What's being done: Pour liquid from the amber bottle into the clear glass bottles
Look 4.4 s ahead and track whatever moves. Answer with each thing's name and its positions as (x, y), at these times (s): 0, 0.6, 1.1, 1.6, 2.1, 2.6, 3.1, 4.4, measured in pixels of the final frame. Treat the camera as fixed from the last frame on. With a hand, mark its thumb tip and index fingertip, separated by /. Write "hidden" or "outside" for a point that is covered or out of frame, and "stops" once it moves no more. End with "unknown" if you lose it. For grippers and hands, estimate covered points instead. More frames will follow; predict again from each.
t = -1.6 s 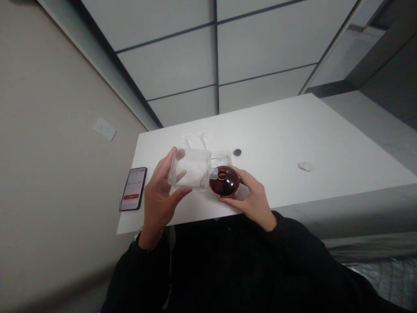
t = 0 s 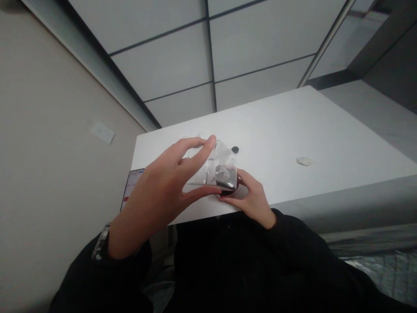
amber bottle: (228, 184) (230, 186) (230, 186) (231, 187) (226, 182) (225, 183) (249, 176) (224, 174)
clear square glass bottle: (212, 165) (220, 163) (226, 161) (227, 160) (194, 174) (185, 169) (180, 165) (180, 165)
clear square glass bottle: (218, 160) (218, 160) (218, 160) (218, 160) (218, 160) (218, 160) (218, 160) (189, 182)
left hand: (216, 186)/(220, 140) (220, 186)/(233, 144) (231, 183)/(239, 145) (233, 180)/(237, 143) (197, 193)/(188, 156) (187, 178)/(179, 164) (218, 174)/(215, 143) (195, 197)/(179, 168)
right hand: (217, 199)/(223, 168) (217, 198)/(223, 170) (217, 197)/(224, 171) (217, 197)/(224, 170) (217, 198)/(224, 168) (219, 197)/(226, 170) (238, 189)/(253, 162) (219, 190)/(229, 160)

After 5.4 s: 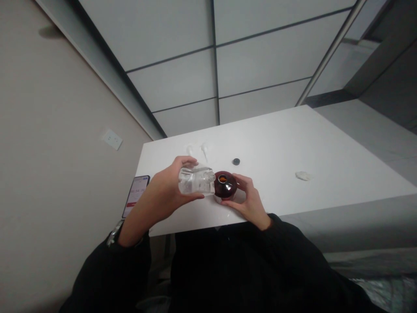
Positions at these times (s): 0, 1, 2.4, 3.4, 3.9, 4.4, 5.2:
left hand: (201, 195)/(195, 162) (204, 191)/(202, 160) (202, 189)/(204, 158) (201, 188)/(205, 158) (202, 188)/(205, 159) (202, 188)/(206, 158) (201, 189)/(208, 157)

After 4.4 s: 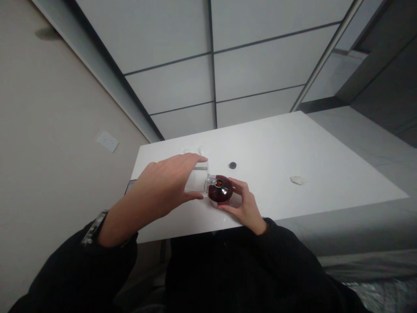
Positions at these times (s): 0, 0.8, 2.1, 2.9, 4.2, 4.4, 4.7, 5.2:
clear square glass bottle: (197, 179) (198, 179) (200, 178) (202, 178) (204, 177) (205, 178) (207, 179) (208, 179)

